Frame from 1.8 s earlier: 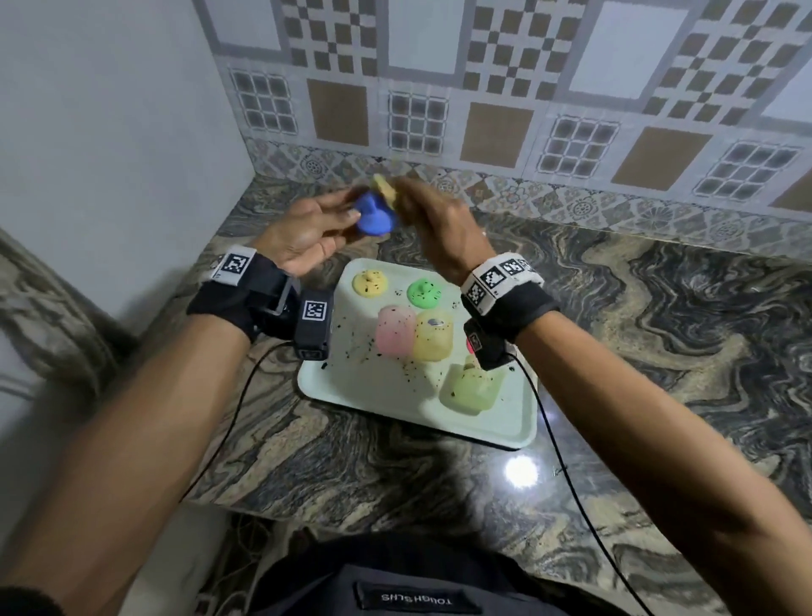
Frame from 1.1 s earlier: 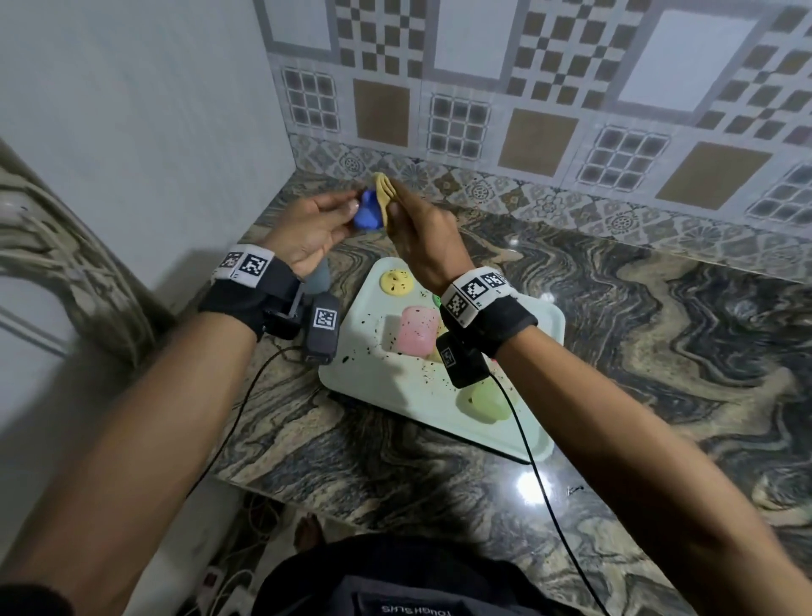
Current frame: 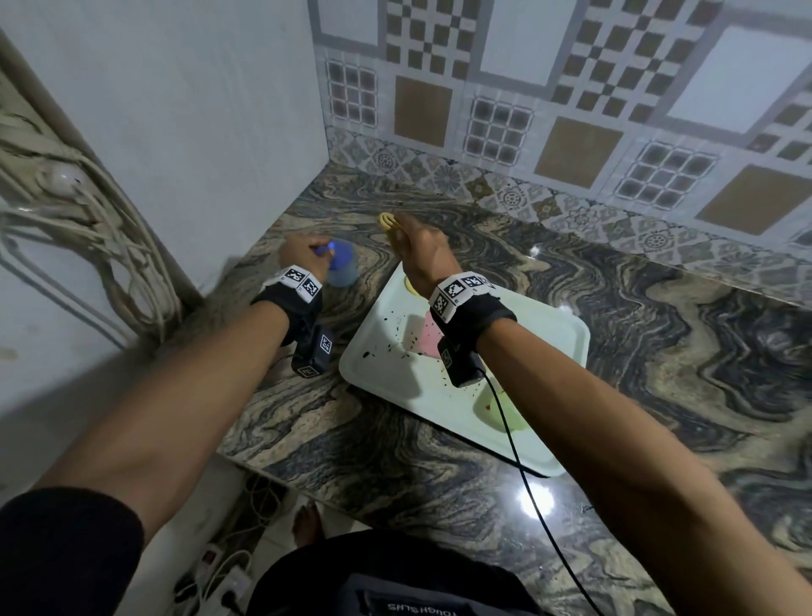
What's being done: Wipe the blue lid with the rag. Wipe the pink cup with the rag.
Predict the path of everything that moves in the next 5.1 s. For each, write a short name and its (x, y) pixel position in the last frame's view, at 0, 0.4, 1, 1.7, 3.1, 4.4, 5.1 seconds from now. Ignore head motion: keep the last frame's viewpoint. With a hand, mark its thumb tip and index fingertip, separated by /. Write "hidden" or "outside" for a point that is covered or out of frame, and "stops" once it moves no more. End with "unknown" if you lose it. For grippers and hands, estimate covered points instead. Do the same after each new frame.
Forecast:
yellow rag: (387, 221) (395, 217) (404, 229) (491, 256) (480, 239) (563, 218) (555, 215)
pink cup: (430, 337) (430, 337) (430, 337) (440, 333) (462, 253) (521, 230) (517, 232)
left hand: (332, 253)/(331, 251) (334, 249)/(333, 245) (338, 251)/(336, 249) (416, 357)/(432, 301) (474, 288)/(465, 232) (517, 271)/(514, 201) (519, 270)/(525, 190)
right hand: (396, 229)/(391, 225) (403, 227)/(402, 218) (415, 236)/(411, 228) (500, 266)/(493, 257) (484, 253)/(485, 229) (562, 238)/(570, 208) (545, 236)/(556, 207)

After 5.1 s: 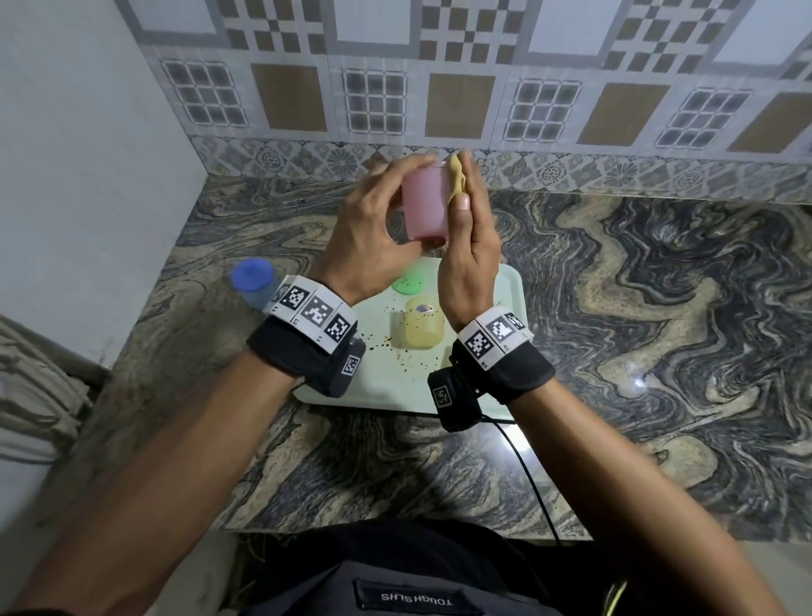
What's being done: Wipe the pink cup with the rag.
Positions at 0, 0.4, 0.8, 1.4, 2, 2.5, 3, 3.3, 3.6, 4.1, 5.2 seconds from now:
yellow rag: (457, 177) (452, 184) (464, 174) (458, 158) (457, 148) (457, 154) (427, 157) (433, 150) (443, 149) (429, 147) (440, 187)
pink cup: (426, 203) (427, 208) (433, 198) (427, 186) (426, 175) (420, 184) (407, 190) (407, 183) (416, 186) (409, 181) (418, 218)
left hand: (440, 240)/(421, 158) (438, 243)/(424, 168) (438, 233)/(427, 157) (440, 227)/(408, 161) (440, 216)/(419, 123) (443, 191)/(408, 150) (411, 198)/(398, 155) (404, 191)/(391, 143) (407, 193)/(398, 144) (417, 188)/(395, 130) (420, 217)/(412, 185)
right hand: (454, 200)/(456, 168) (454, 207)/(453, 173) (465, 198)/(467, 160) (465, 180)/(454, 148) (456, 177)/(461, 136) (468, 166)/(453, 142) (439, 180)/(427, 147) (441, 182)/(433, 141) (446, 185)/(440, 142) (441, 181)/(430, 139) (449, 212)/(441, 175)

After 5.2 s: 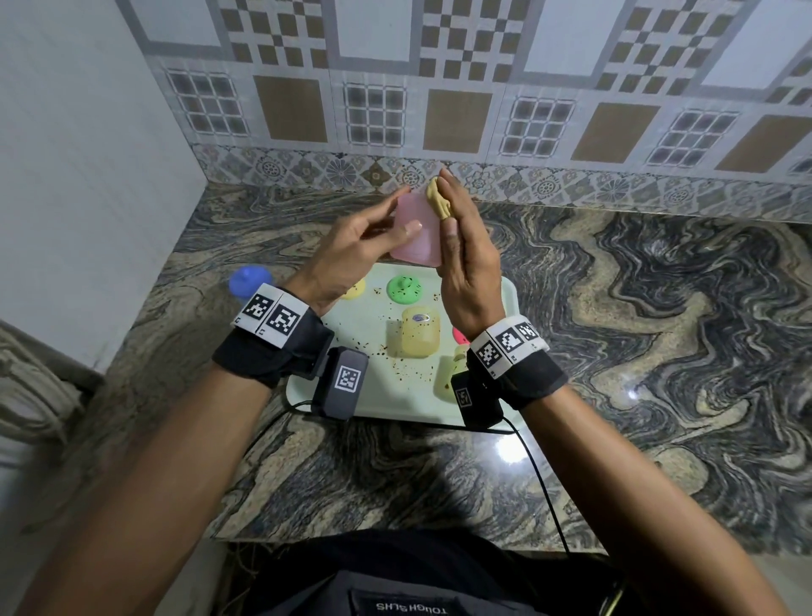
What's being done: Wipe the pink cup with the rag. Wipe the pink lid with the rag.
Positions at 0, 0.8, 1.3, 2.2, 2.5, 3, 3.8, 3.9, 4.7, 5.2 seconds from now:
yellow rag: (438, 199) (403, 246) (284, 302) (329, 290) (424, 245) (534, 249) (476, 232) (480, 225) (426, 180) (416, 171)
pink cup: (416, 229) (384, 279) (267, 338) (231, 341) (239, 336) stops
pink lid: (458, 334) (458, 334) (458, 334) (458, 334) (458, 334) (477, 332) (454, 247) (442, 239) (409, 210) (397, 198)
left hand: (418, 228)/(411, 197) (379, 275)/(372, 254) (284, 330)/(277, 301) (263, 333)/(208, 321) (350, 288)/(343, 278) (475, 345)/(482, 317) (456, 262)/(449, 238) (445, 255)/(430, 231) (403, 218)/(407, 184) (385, 204)/(399, 173)
right hand: (446, 224)/(439, 188) (414, 267)/(401, 234) (301, 320)/(282, 289) (337, 300)/(331, 277) (430, 255)/(425, 236) (542, 258)/(536, 238) (480, 238)/(478, 221) (481, 235)/(486, 215) (437, 199)/(429, 176) (423, 201)/(418, 169)

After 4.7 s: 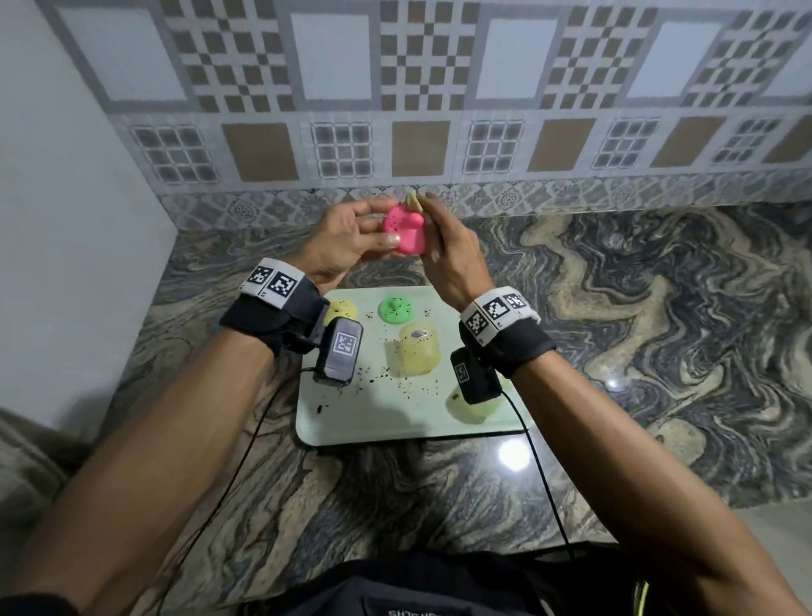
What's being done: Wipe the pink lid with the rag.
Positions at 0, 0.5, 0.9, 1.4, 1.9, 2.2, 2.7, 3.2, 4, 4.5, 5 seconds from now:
yellow rag: (414, 202) (405, 195) (411, 208) (413, 207) (406, 208) (425, 194) (412, 195) (417, 199) (399, 200) (411, 199) (398, 187)
pink lid: (405, 230) (393, 221) (393, 220) (388, 220) (383, 212) (391, 214) (386, 210) (396, 211) (385, 220) (385, 206) (390, 219)
left hand: (398, 239)/(395, 208) (378, 228)/(388, 198) (384, 216)/(386, 200) (390, 233)/(385, 201) (383, 225)/(382, 198) (387, 228)/(382, 199) (383, 224)/(380, 198) (380, 209)/(385, 189) (373, 213)/(376, 198) (382, 210)/(380, 188) (380, 225)/(385, 194)
right hand: (427, 218)/(416, 198) (415, 221)/(406, 192) (414, 229)/(415, 197) (414, 223)/(412, 195) (412, 225)/(412, 191) (431, 200)/(427, 189) (419, 210)/(411, 186) (425, 212)/(415, 187) (410, 220)/(400, 191) (414, 206)/(410, 191) (409, 205)/(399, 184)

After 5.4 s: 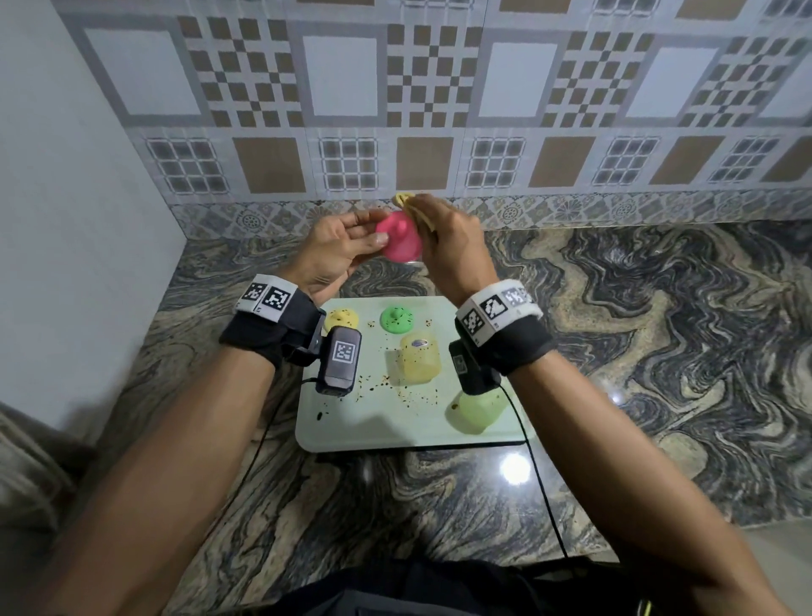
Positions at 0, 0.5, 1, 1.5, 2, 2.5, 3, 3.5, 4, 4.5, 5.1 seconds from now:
yellow rag: (409, 207) (397, 204) (409, 199) (412, 209) (427, 203) (418, 213) (410, 218) (405, 215) (394, 238) (395, 206) (391, 177)
pink lid: (400, 238) (396, 241) (399, 231) (390, 231) (378, 228) (401, 237) (387, 232) (387, 235) (360, 228) (369, 206) (373, 211)
left hand: (384, 241)/(387, 217) (384, 245)/(389, 219) (387, 234)/(392, 209) (384, 233)/(386, 214) (366, 235)/(366, 215) (384, 237)/(389, 223) (393, 247)/(382, 223) (381, 250)/(384, 220) (356, 235)/(355, 217) (364, 220)/(366, 192) (366, 221)/(365, 192)
right hand: (415, 221)/(411, 195) (418, 227)/(409, 201) (414, 232)/(411, 194) (422, 246)/(407, 225) (439, 215)/(429, 199) (424, 220)/(417, 201) (415, 234)/(404, 216) (410, 225)/(403, 206) (405, 246)/(390, 228) (401, 228)/(397, 198) (409, 204)/(400, 173)

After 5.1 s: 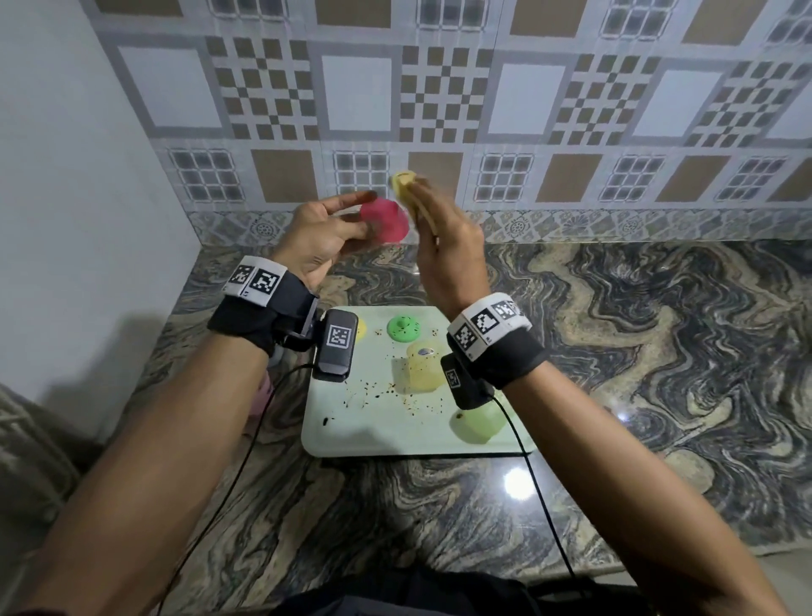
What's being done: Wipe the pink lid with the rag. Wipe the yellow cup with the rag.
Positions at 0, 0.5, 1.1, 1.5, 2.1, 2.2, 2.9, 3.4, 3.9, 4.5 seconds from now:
yellow rag: (403, 189) (412, 202) (399, 208) (378, 196) (375, 223) (351, 230) (275, 281) (314, 316) (316, 316) (345, 306)
pink lid: (384, 221) (387, 222) (376, 211) (371, 223) (340, 238) (329, 239) (256, 298) (249, 378) (254, 376) (265, 367)
left hand: (378, 230)/(378, 203) (395, 238)/(386, 197) (379, 223)/(372, 192) (358, 233)/(367, 203) (321, 248)/(332, 219) (317, 247)/(326, 223) (249, 290)/(236, 282) (247, 378)/(239, 374) (249, 373)/(246, 366) (253, 344)/(236, 351)
right hand: (420, 215)/(412, 186) (434, 231)/(416, 197) (411, 240)/(392, 207) (394, 215)/(383, 187) (390, 238)/(372, 211) (364, 244)/(345, 223) (321, 305)/(276, 275) (341, 325)/(308, 308) (348, 328)/(315, 307) (371, 318)/(340, 298)

